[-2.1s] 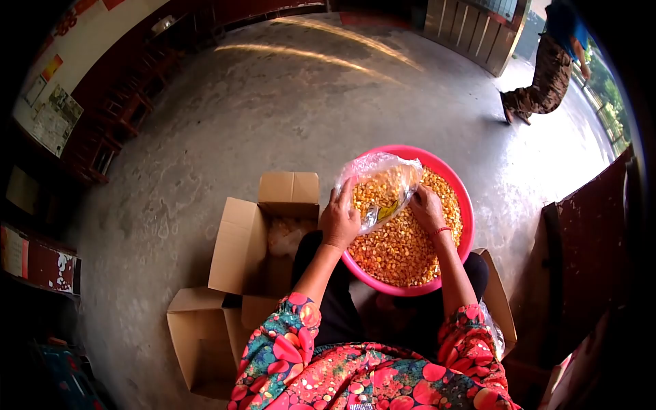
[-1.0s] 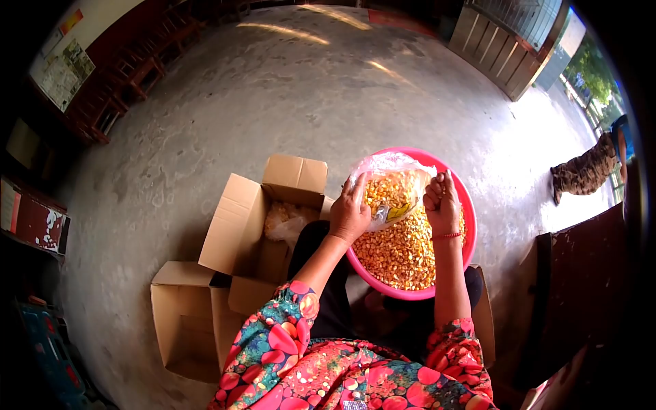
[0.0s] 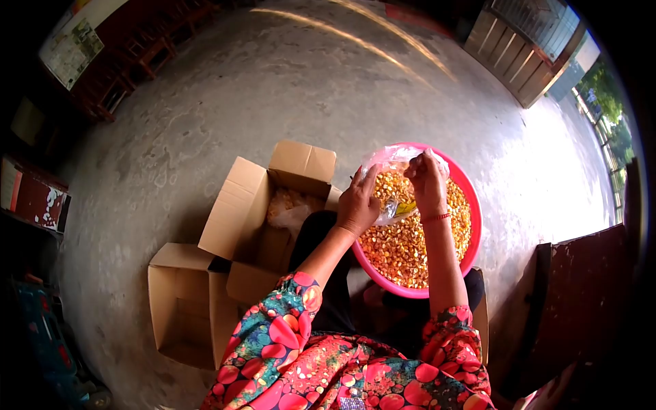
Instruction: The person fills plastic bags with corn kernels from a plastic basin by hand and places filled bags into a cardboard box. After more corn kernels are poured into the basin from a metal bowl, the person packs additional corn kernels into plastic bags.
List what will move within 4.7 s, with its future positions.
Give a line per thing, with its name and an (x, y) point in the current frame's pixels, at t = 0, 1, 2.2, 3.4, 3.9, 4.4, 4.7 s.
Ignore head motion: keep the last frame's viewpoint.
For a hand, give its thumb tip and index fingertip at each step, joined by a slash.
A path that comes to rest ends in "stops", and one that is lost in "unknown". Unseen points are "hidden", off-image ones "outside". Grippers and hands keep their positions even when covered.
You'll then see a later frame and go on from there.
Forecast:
left hand: (369, 197)/(374, 163) (370, 196)/(375, 164) (371, 194)/(373, 162) (370, 210)/(378, 174) (382, 205)/(370, 167) (374, 217)/(375, 185) (368, 210)/(384, 189)
right hand: (427, 153)/(420, 158) (448, 192)/(442, 197) (400, 221)/(397, 200) (412, 170)/(415, 156) (422, 216)/(421, 213) (448, 211)/(450, 206) (450, 207)/(452, 208)

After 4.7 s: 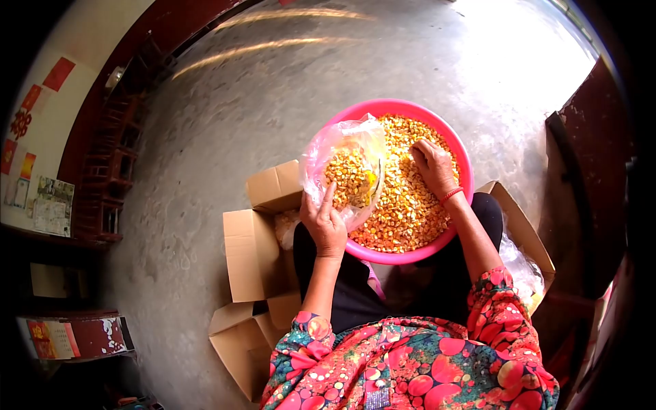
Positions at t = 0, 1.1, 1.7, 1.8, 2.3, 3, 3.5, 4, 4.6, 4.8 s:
left hand: (329, 206)/(329, 181) (331, 204)/(311, 181) (331, 207)/(311, 177) (332, 209)/(312, 178) (333, 206)/(311, 176) stops
right hand: (413, 151)/(416, 150) (326, 159)/(329, 176) (405, 125)/(411, 141) (403, 133)/(411, 143) (399, 133)/(400, 144) (340, 141)/(346, 162) (369, 126)/(372, 145) (396, 140)/(403, 138) (393, 136)/(394, 148) (377, 133)/(384, 145)

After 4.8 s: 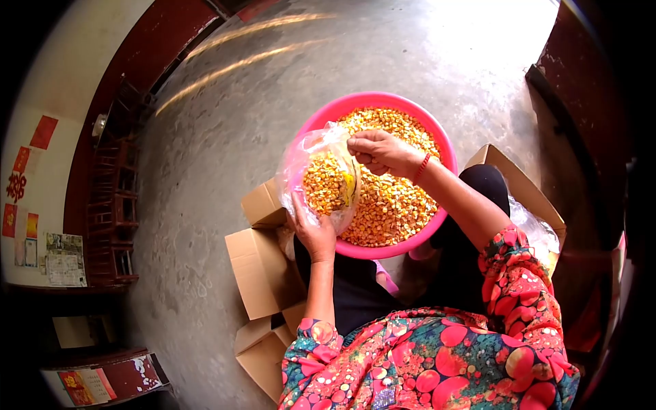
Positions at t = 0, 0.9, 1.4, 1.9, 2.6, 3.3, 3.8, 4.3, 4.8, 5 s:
right hand: (347, 143)/(357, 155) (301, 166)/(293, 143) (345, 129)/(343, 139) (355, 148)/(365, 144) (341, 141)/(348, 154) (316, 165)/(311, 174) (369, 112)/(372, 114) (354, 151)/(363, 155) (322, 158)/(330, 174) (313, 162)/(314, 176)

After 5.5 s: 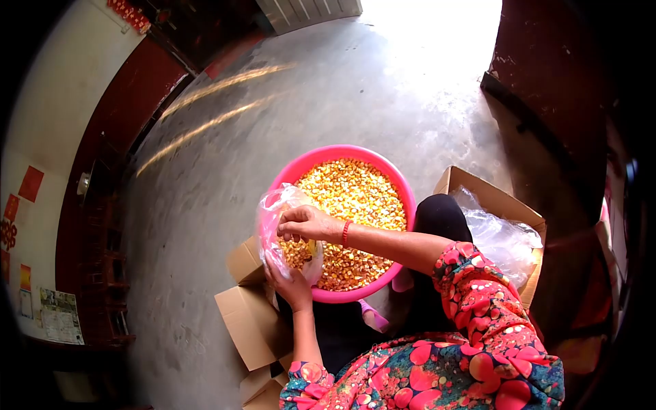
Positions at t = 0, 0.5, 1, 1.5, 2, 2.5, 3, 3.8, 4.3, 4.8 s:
clear plastic bag with yellow label: (289, 236) (290, 234) (289, 234) (288, 236) (288, 236) (275, 214) (292, 206) (278, 216) (297, 235) (310, 228)
left hand: (288, 270)/(266, 254) (289, 270)/(268, 252) (290, 269)/(268, 252) (288, 268)/(267, 254) (289, 268)/(268, 252) (246, 250)/(237, 226) (254, 221)/(244, 195) (239, 243)/(229, 221) (270, 254)/(264, 248) (302, 270)/(297, 267)
right hand: (280, 227)/(279, 232) (326, 197)/(332, 193) (320, 190)/(320, 196) (276, 214)/(274, 224) (292, 197)/(292, 176) (301, 174)/(295, 179) (314, 193)/(302, 159) (312, 166)/(300, 163) (322, 191)/(314, 192) (358, 175)/(356, 167)

